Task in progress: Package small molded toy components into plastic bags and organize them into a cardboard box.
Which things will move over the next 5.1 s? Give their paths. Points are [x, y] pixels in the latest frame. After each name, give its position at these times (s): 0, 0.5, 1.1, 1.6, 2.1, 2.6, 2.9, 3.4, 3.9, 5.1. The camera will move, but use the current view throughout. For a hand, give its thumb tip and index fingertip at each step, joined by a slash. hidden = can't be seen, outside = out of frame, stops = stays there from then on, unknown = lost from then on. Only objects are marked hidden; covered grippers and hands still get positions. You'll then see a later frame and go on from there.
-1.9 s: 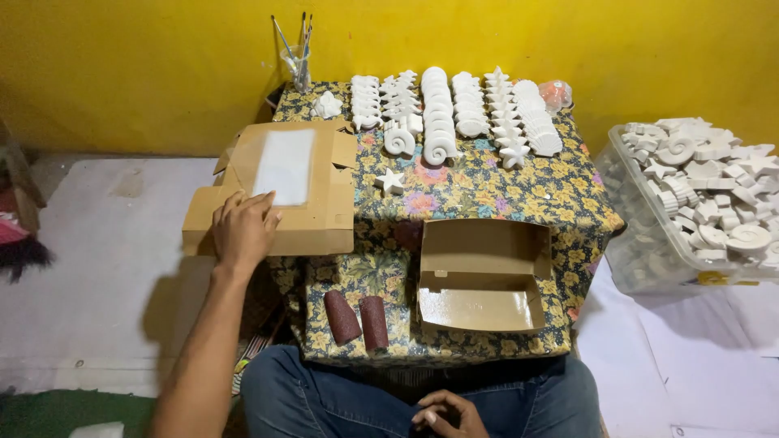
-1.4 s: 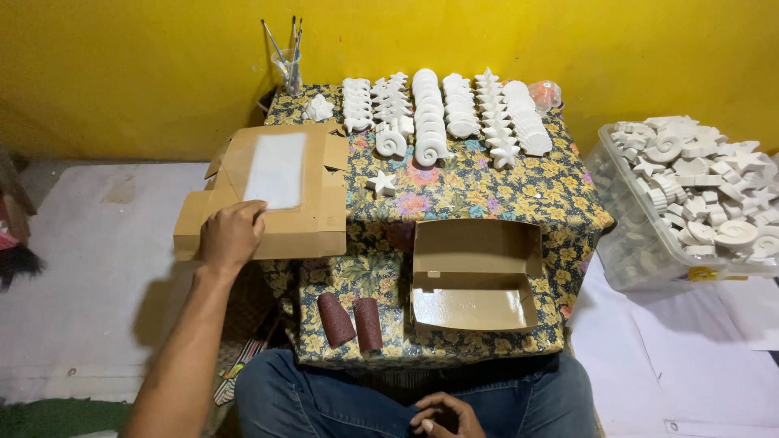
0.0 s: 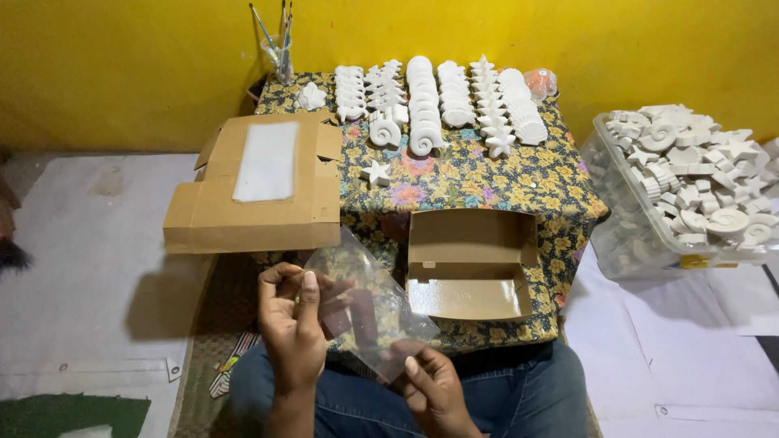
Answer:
clear plastic bag: [368, 304] [378, 313] [400, 325] [405, 318] [399, 307] [395, 338] [406, 362] [383, 346] [354, 333] [370, 339]
white molded starfish: [376, 173] [376, 173] [376, 173] [376, 173] [376, 173] [376, 173] [376, 173] [376, 173] [376, 173] [396, 341]
left hand: [309, 278]/[301, 273] [348, 314]/[311, 287] [411, 348]/[396, 321] [395, 334]/[390, 317] [377, 322]/[378, 317] [419, 366]/[392, 299] [438, 386]/[408, 304] [403, 357]/[389, 308] [374, 349]/[360, 300] [396, 349]/[378, 303]
right hand: [409, 359]/[395, 345] [410, 338]/[414, 342] [406, 330]/[406, 339] [401, 338]/[408, 345] [403, 333]/[417, 346] [407, 316]/[403, 317] [399, 336]/[406, 337] [396, 336]/[392, 311] [386, 205]/[389, 168] [412, 352]/[406, 288]

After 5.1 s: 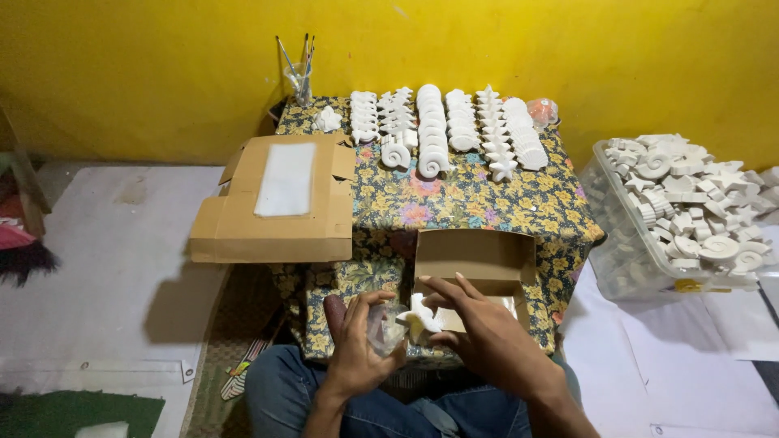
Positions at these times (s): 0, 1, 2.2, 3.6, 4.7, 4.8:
clear plastic bag: [386, 330] [407, 350] [407, 355] [433, 362] [435, 341] [438, 335]
white molded starfish: [419, 318] [418, 334] [411, 320] [427, 336] [435, 349] [437, 351]
left hand: [410, 339]/[394, 296] [434, 372]/[417, 314] [412, 331]/[401, 296] [413, 332]/[408, 306] [445, 376]/[438, 344] [449, 373]/[445, 345]
right hand: [426, 341]/[422, 280] [430, 359]/[423, 306] [426, 350]/[431, 295] [443, 323]/[437, 320] [467, 318]/[466, 322] [472, 315]/[471, 317]

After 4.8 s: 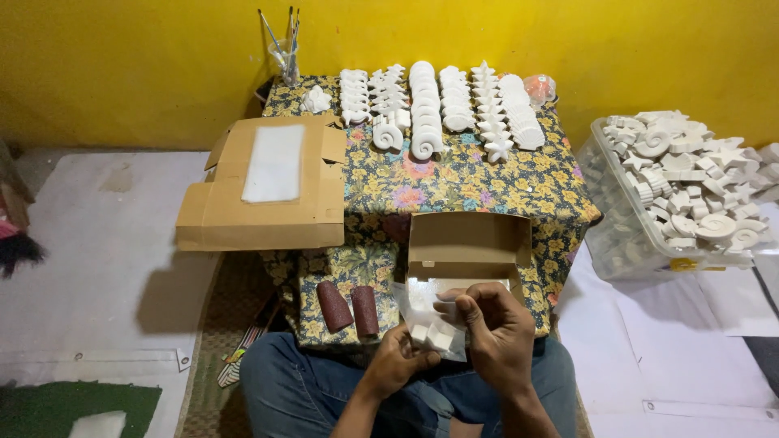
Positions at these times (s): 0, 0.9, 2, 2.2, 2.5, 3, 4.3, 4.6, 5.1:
clear plastic bag: [428, 320] [393, 292] [376, 298] [368, 300] [351, 313] [351, 314] [381, 322] [382, 322] [392, 324]
white molded starfish: [428, 336] [372, 309] [343, 311] [333, 315] [313, 325] [315, 328] [347, 336] [347, 337] [355, 337]
white molded fish: [458, 122] [458, 122] [458, 122] [458, 122] [458, 122] [450, 125] [546, 275] [539, 280] [488, 292]
left hand: [440, 358]/[437, 330] [365, 314]/[369, 301] [343, 319]/[343, 304] [331, 323]/[332, 306] [315, 333]/[313, 314] [314, 336]/[312, 318] [340, 343]/[336, 321] [341, 345]/[338, 321] [349, 342]/[346, 318]
right hand: [462, 300]/[460, 302] [463, 300]/[462, 268] [455, 141]/[463, 127] [453, 129]/[466, 104] [456, 136]/[464, 116] [449, 136]/[458, 130] [560, 288]/[518, 245] [558, 281]/[509, 250] [507, 279]/[468, 262]

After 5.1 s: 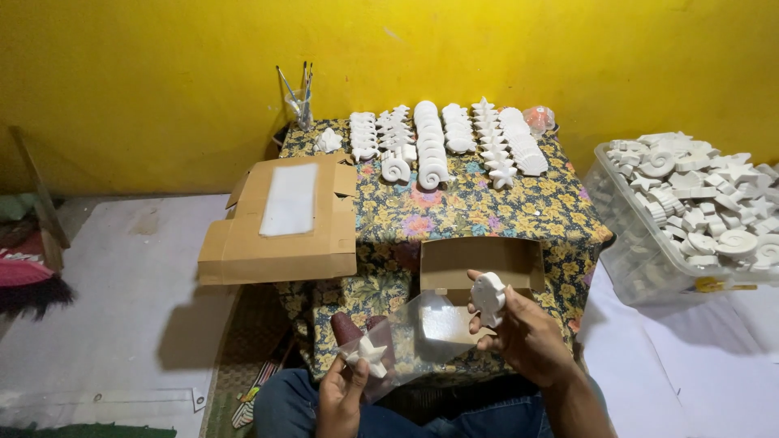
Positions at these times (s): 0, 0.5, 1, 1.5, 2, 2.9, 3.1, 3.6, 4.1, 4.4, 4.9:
clear plastic bag: [404, 342] [412, 349] [419, 357] [431, 379] [441, 400] [439, 393] [437, 392] [446, 406] [448, 411] [451, 409] [476, 427]
white molded starfish: [369, 355] [378, 362] [382, 362] [400, 391] [421, 422] [423, 413] [425, 410] [429, 422] [433, 424] [432, 421] outside
white molded fish: [489, 298] [481, 309] [475, 323] [467, 349] [461, 370] [440, 359] [440, 359] [448, 372] [454, 376] [458, 394] [482, 416]
left hand: [363, 358]/[360, 338] [373, 364]/[374, 348] [374, 362]/[377, 346] [400, 384]/[413, 357] [418, 398]/[443, 382] [418, 389]/[441, 354] [414, 390]/[439, 352] [419, 399]/[447, 367] [435, 402]/[448, 381] [439, 401]/[456, 375] [463, 413]/[478, 402]
right hand: [509, 289]/[472, 275] [486, 321]/[483, 279] [478, 343]/[491, 284] [475, 369]/[481, 340] [467, 385]/[475, 363] [455, 382]/[460, 339] [458, 376]/[467, 360] [472, 373]/[481, 375] [473, 376]/[483, 383] [480, 375]/[491, 374] [479, 376]/[475, 365]

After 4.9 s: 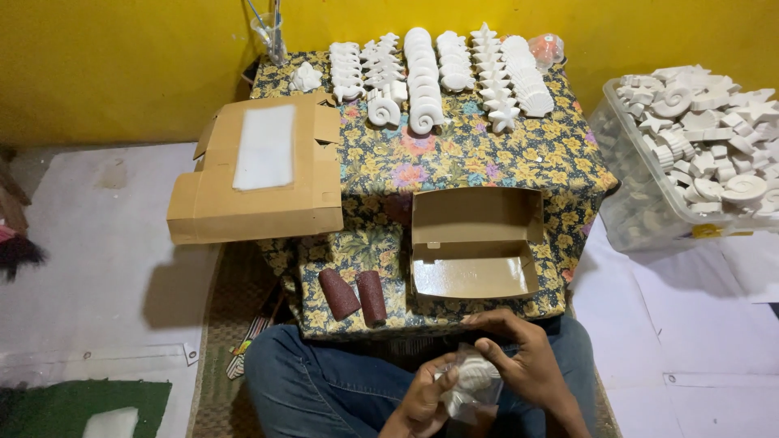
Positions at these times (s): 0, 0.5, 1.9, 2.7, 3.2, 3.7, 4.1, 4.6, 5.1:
clear plastic bag: [470, 383] [462, 363] [467, 363] [473, 379] [475, 380] [485, 366] [508, 340] [515, 329] [505, 333]
white molded starfish: [455, 397] [451, 384] [464, 375] [467, 390] [474, 376] [479, 364] [483, 356] [474, 339] [467, 332]
white molded fish: [476, 375] [468, 350] [466, 338] [475, 369] [476, 374] [486, 366] [508, 332] [511, 323] [505, 329]
left hand: [457, 369]/[471, 357] [448, 354]/[458, 335] [462, 358]/[465, 331] [469, 370]/[481, 354] [467, 357]/[469, 356] [467, 366]/[464, 320] [484, 374]/[487, 352] [490, 342]/[494, 324] [480, 337]/[481, 305]
right hand: [475, 338]/[470, 325] [484, 348]/[491, 341] [482, 348]/[492, 339] [495, 367]/[502, 363] [493, 380]/[497, 379] [494, 361]/[501, 354] [551, 325]/[556, 331] [585, 320]/[587, 324] [560, 323]/[571, 333]

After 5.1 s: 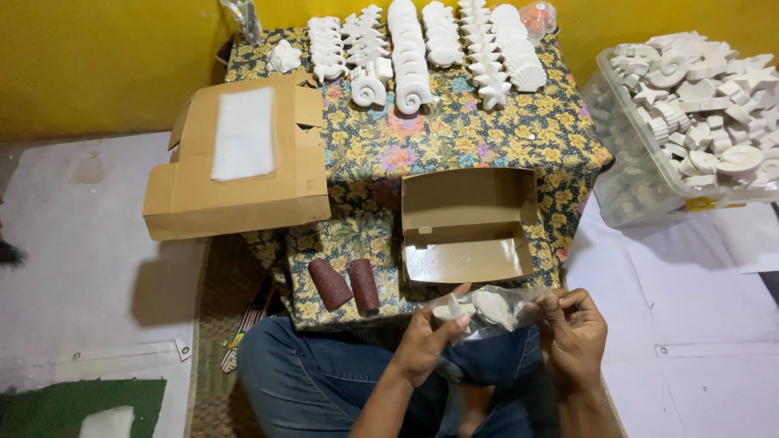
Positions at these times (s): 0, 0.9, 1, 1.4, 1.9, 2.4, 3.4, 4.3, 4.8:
clear plastic bag: [493, 311] [483, 328] [483, 328] [484, 325] [478, 325] [470, 322] [473, 328] [347, 299] [348, 295]
white molded starfish: [454, 313] [444, 309] [444, 309] [445, 313] [445, 322] [434, 319] [438, 327] [318, 286] [323, 283]
white molded fish: [493, 308] [485, 323] [486, 323] [487, 325] [487, 320] [472, 319] [475, 326] [351, 296] [350, 294]
left hand: [467, 317]/[468, 285] [461, 315]/[468, 296] [460, 315]/[467, 296] [461, 319]/[469, 298] [467, 334]/[471, 304] [457, 324]/[459, 296] [466, 335]/[447, 302] [342, 287]/[307, 257] [342, 279]/[321, 257]
right hand: [547, 299]/[558, 308] [550, 324]/[485, 294] [547, 332]/[486, 295] [504, 337]/[488, 303] [506, 321]/[491, 299] [491, 322]/[491, 303] [496, 319]/[509, 326] [383, 293]/[383, 303] [418, 278]/[421, 278]

